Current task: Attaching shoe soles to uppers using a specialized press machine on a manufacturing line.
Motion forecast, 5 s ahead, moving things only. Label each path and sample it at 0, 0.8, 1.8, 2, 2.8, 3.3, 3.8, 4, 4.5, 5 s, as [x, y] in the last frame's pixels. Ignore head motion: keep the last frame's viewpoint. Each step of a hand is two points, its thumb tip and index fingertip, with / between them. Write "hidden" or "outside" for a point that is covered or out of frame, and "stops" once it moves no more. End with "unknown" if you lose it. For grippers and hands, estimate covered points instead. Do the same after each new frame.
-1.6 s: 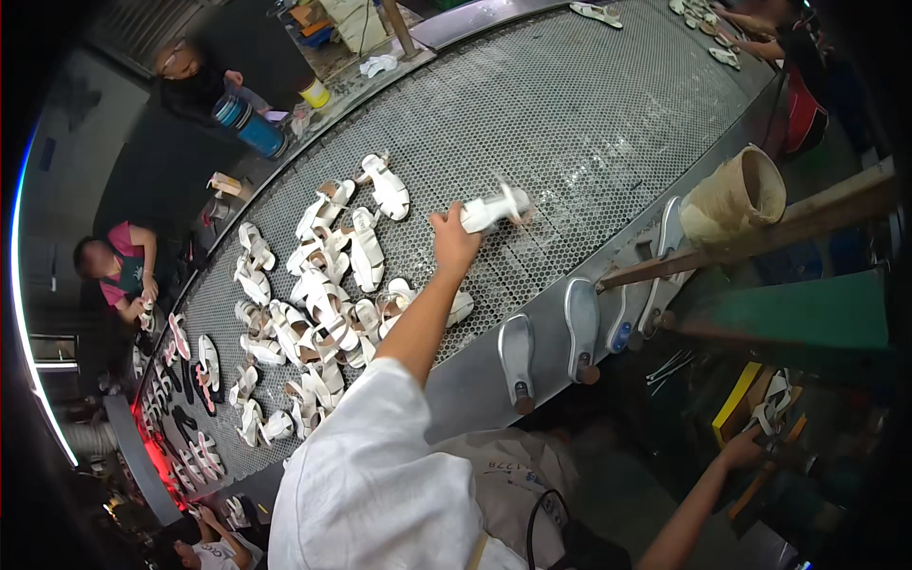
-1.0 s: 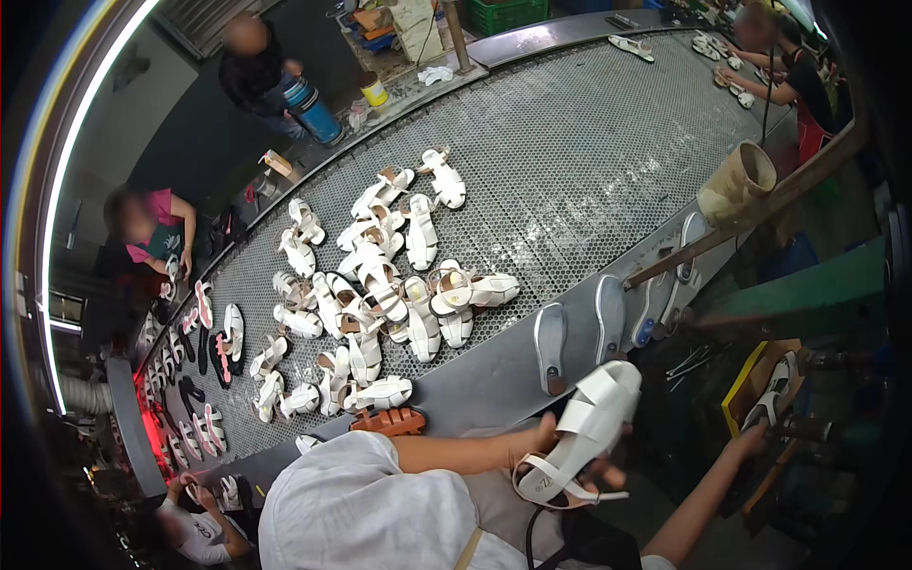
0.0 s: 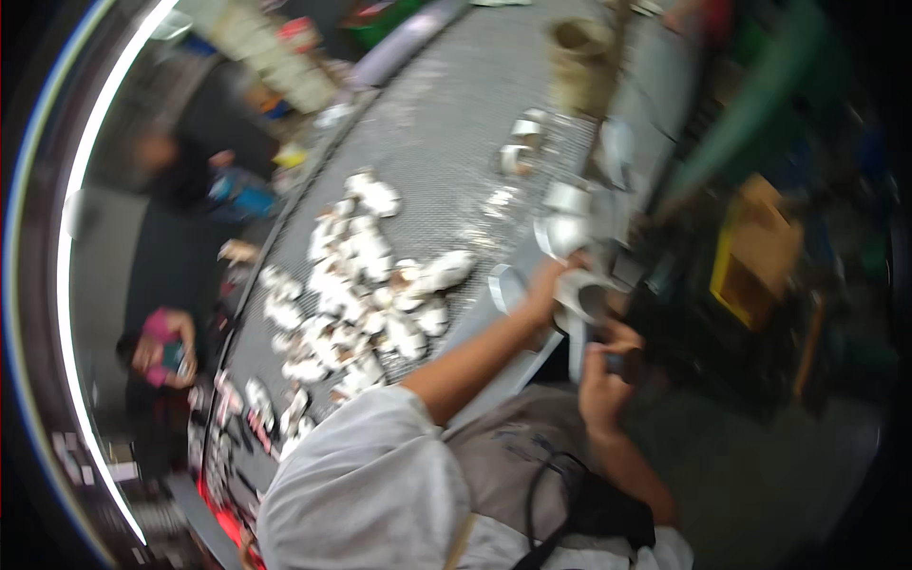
white strappy sandal: [570, 249] [755, 245] [784, 244] [784, 244] [771, 247] [766, 226] [778, 237] [779, 250] [541, 221] [491, 137]
white strappy sandal: [373, 194] [373, 194] [373, 194] [373, 194] [396, 132] [450, 190] [448, 214] [395, 237] [470, 275] [421, 268]
metal shoe last with peg: [584, 313] [748, 264] hidden hidden hidden [761, 240] [773, 257] [773, 270] [538, 309] [487, 355]
left hand: [573, 272]/[580, 267] [624, 345]/[640, 336] [457, 175]/[425, 181] [428, 166]/[406, 191] [383, 138]/[368, 127] [439, 198]/[435, 193] [450, 229]/[445, 221] [417, 251]/[432, 232] [486, 264]/[506, 264] [426, 267]/[444, 262]
right hand: [592, 345]/[602, 347] [730, 277]/[747, 298] [729, 323]/[760, 329] [765, 322]/[784, 324] [767, 255]/[777, 267] [769, 252]/[778, 268] [775, 263]/[787, 279] [778, 279]/[785, 290] [536, 355]/[539, 344] [532, 372]/[540, 348]

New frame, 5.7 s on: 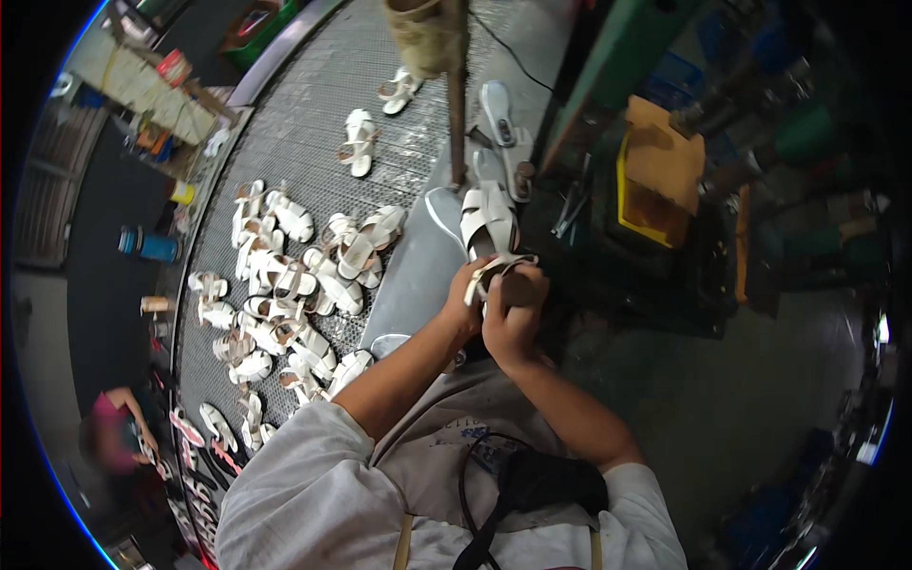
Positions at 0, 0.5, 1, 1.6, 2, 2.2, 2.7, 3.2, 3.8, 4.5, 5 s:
white strappy sandal: [492, 238] [642, 219] [669, 163] [662, 130] [671, 143] [671, 148] [436, 187] hidden hidden [395, 56] [395, 56]
white strappy sandal: [370, 239] [370, 239] [370, 239] [386, 211] [410, 281] [420, 305] [425, 260] [496, 220] [664, 163] [678, 151] [677, 150]
white strappy sandal: hidden hidden hidden hidden [372, 200] [372, 200] [372, 200] [372, 200] [372, 188] [369, 176] [362, 153]
metal shoe last with peg: [497, 259] [634, 245] [665, 193] [673, 165] [679, 166] [677, 173] [467, 259] [499, 245] [660, 190] [683, 176] [681, 167]
left hand: [478, 247]/[498, 250] [641, 233]/[647, 235] [512, 199]/[516, 195] [388, 229]/[370, 203] [396, 277]/[390, 262] [408, 319]/[414, 297] [414, 242]/[430, 242] [498, 227]/[520, 236] [416, 195]/[400, 181] [355, 197]/[349, 197] [375, 148]/[347, 155]
right hand: [497, 286]/[506, 277] [623, 283]/[638, 269] [649, 203]/[676, 211] [656, 177]/[686, 178] [672, 165]/[680, 175] [671, 173]/[680, 176] [467, 265]/[468, 255] [500, 257]/[524, 238] [644, 187]/[677, 203] [659, 170]/[677, 178] [668, 161]/[678, 172]

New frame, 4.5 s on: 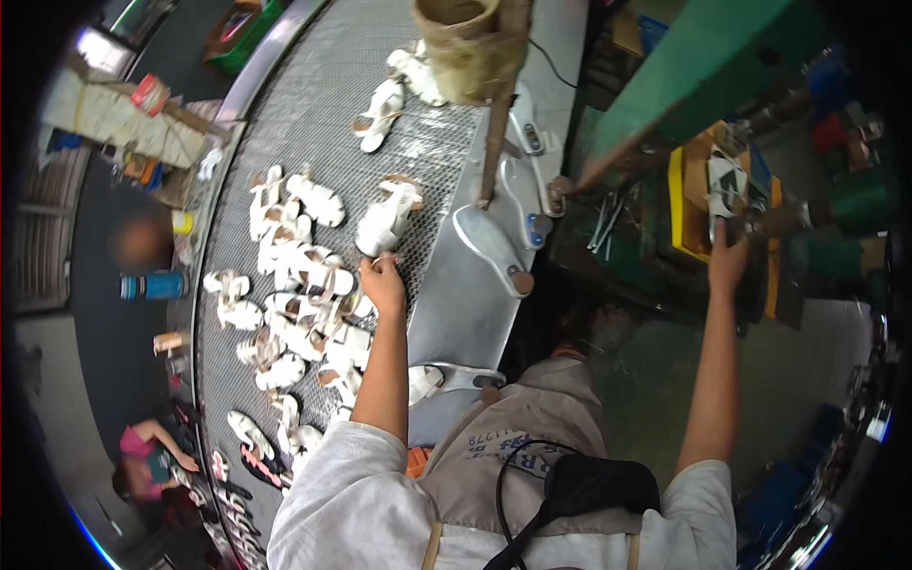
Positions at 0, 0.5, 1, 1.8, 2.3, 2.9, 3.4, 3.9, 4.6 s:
white strappy sandal: [727, 185] [722, 178] [710, 206] [426, 137] stops
white strappy sandal: [389, 217] [379, 189] [362, 269] [543, 276] [721, 187] [720, 203] [738, 197] [529, 278] [394, 100]
white strappy sandal: [316, 198] [316, 198] [316, 198] [316, 198] [316, 198] [301, 193] [305, 358] [493, 405] [512, 295]
metal shoe last with peg: [727, 208] [722, 197] [709, 227] [584, 318] [724, 214] [717, 228] [737, 223] [529, 323] [531, 343]
left hand: [381, 255]/[372, 253] [396, 193]/[363, 202] [366, 272]/[374, 266] [580, 311]/[583, 307] [559, 302]/[567, 293] [326, 211]/[302, 223] [283, 370]/[244, 332] [459, 366]/[487, 358] [482, 246]/[520, 252]
right hand: [716, 219]/[729, 224] [721, 203]/[728, 212] [717, 239]/[719, 234] [577, 353]/[602, 341] [704, 235]/[733, 257] [708, 254]/[732, 254] [735, 230]/[739, 229] [559, 372]/[564, 362] [537, 382]/[551, 373]

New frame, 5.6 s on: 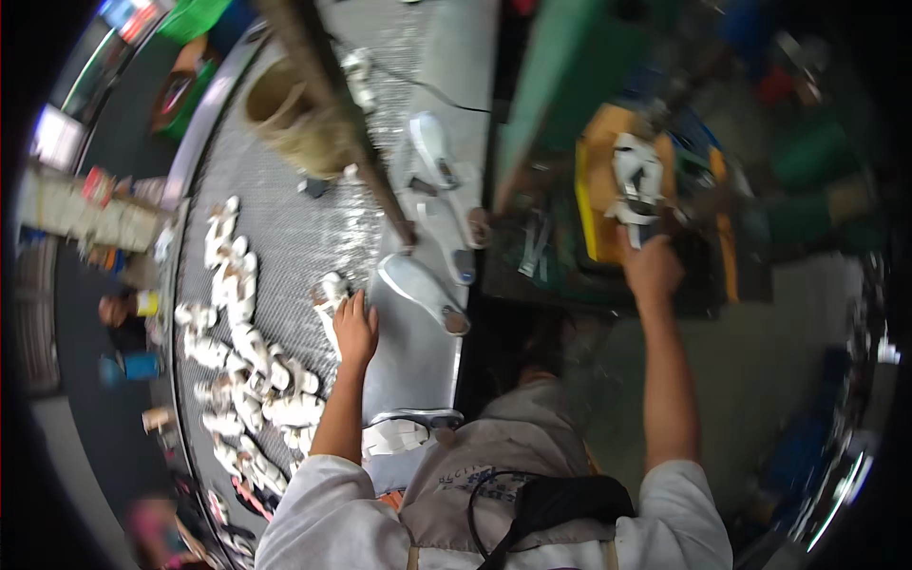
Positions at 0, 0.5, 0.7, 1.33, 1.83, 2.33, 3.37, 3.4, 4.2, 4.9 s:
white strappy sandal: [637, 178] [659, 151] [644, 160] [661, 167] [659, 158] [629, 238] [323, 151] stops
white strappy sandal: hidden hidden hidden [352, 285] [506, 474] [473, 463] [481, 272] [494, 273] [679, 186] [682, 177]
white strappy sandal: [221, 231] [221, 231] [258, 185] [293, 275] [293, 275] [293, 275] [293, 275] [293, 275] [294, 274] [312, 320]
metal shoe last with peg: [640, 207] [670, 172] [665, 186] [660, 187] [656, 181] [625, 272] [501, 317] [515, 318] [668, 219] [679, 211]
left hand: [377, 308]/[371, 291] [277, 184]/[264, 188] [243, 177]/[223, 189] [305, 277]/[303, 257] [385, 496]/[454, 462] [380, 500]/[430, 461] [495, 309]/[517, 305] [512, 319]/[529, 305] [312, 295]/[308, 310] [324, 348]/[317, 355]
right hand: [624, 228]/[655, 249] [656, 187]/[683, 186] [643, 188]/[665, 180] [654, 200]/[668, 198] [670, 194]/[680, 198] [639, 283]/[645, 276] [499, 365]/[521, 345] [514, 363]/[539, 341] [655, 254]/[693, 261] [680, 222]/[691, 224]

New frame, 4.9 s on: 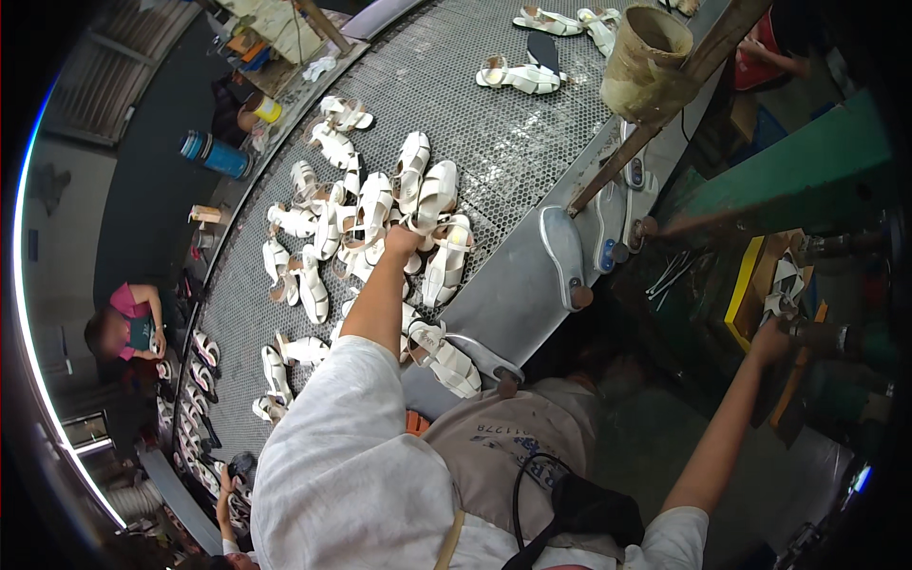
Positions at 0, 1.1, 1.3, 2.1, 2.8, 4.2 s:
white strappy sandal: [784, 289] [578, 56] stops
white strappy sandal: [432, 204] [571, 222] [590, 222] [772, 299] [781, 264] [548, 90]
white strappy sandal: [410, 171] [410, 171] [410, 171] [410, 171] [470, 142] [729, 301]
metal shoe last with peg: [779, 308] [605, 336] [638, 358] [778, 324] [775, 276] [706, 319]
left hand: [428, 234]/[413, 237] [581, 237]/[592, 242] [621, 243]/[630, 249] [676, 387]/[691, 365] [456, 156]/[441, 145] [701, 313]/[704, 322]
right hand: [778, 316]/[780, 324] [614, 370]/[622, 375] [646, 390]/[652, 398] [760, 331]/[769, 348] [773, 275]/[775, 283] [683, 353]/[707, 341]

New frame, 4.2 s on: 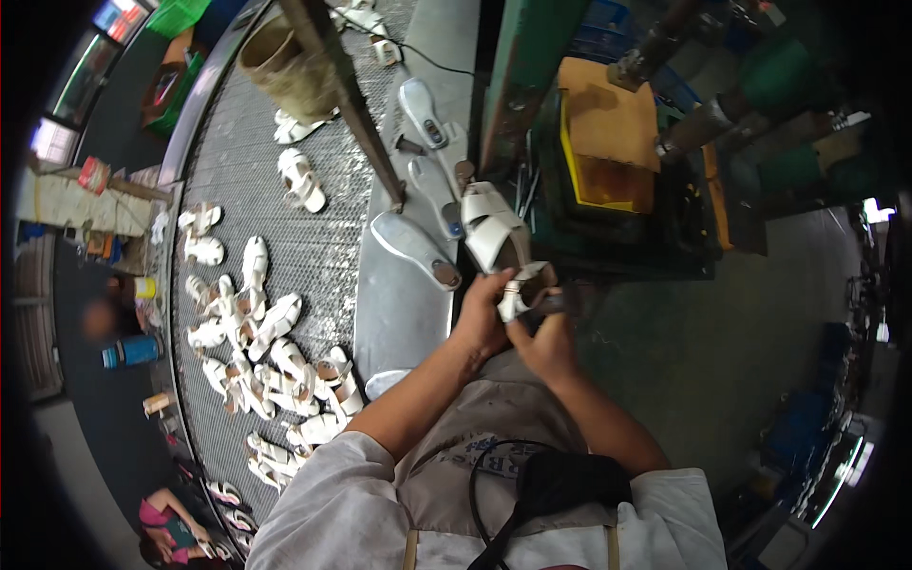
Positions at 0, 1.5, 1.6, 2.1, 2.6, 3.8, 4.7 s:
white strappy sandal: [503, 245] hidden hidden [618, 102] [608, 112] [241, 163] [241, 163]
white strappy sandal: [204, 248] [213, 215] [230, 213] [352, 293] [415, 425] [437, 225] [587, 91]
white strappy sandal: [200, 218] [214, 185] [235, 187] [296, 260] [296, 260] [296, 260] [283, 249]
metal shoe last with peg: [516, 268] hidden hidden [638, 122] [614, 132] [439, 249] [594, 120]
left hand: [506, 265]/[524, 266] [227, 186]/[213, 195] [242, 204]/[233, 205] [310, 314]/[316, 310] [328, 409]/[394, 397] [435, 239]/[463, 238] [316, 238]/[313, 269]
right hand: [510, 320]/[534, 287] [621, 128]/[645, 123] [623, 130]/[647, 125] [635, 124]/[652, 130] [619, 135]/[626, 133] [429, 283]/[454, 262] [577, 148]/[623, 151]

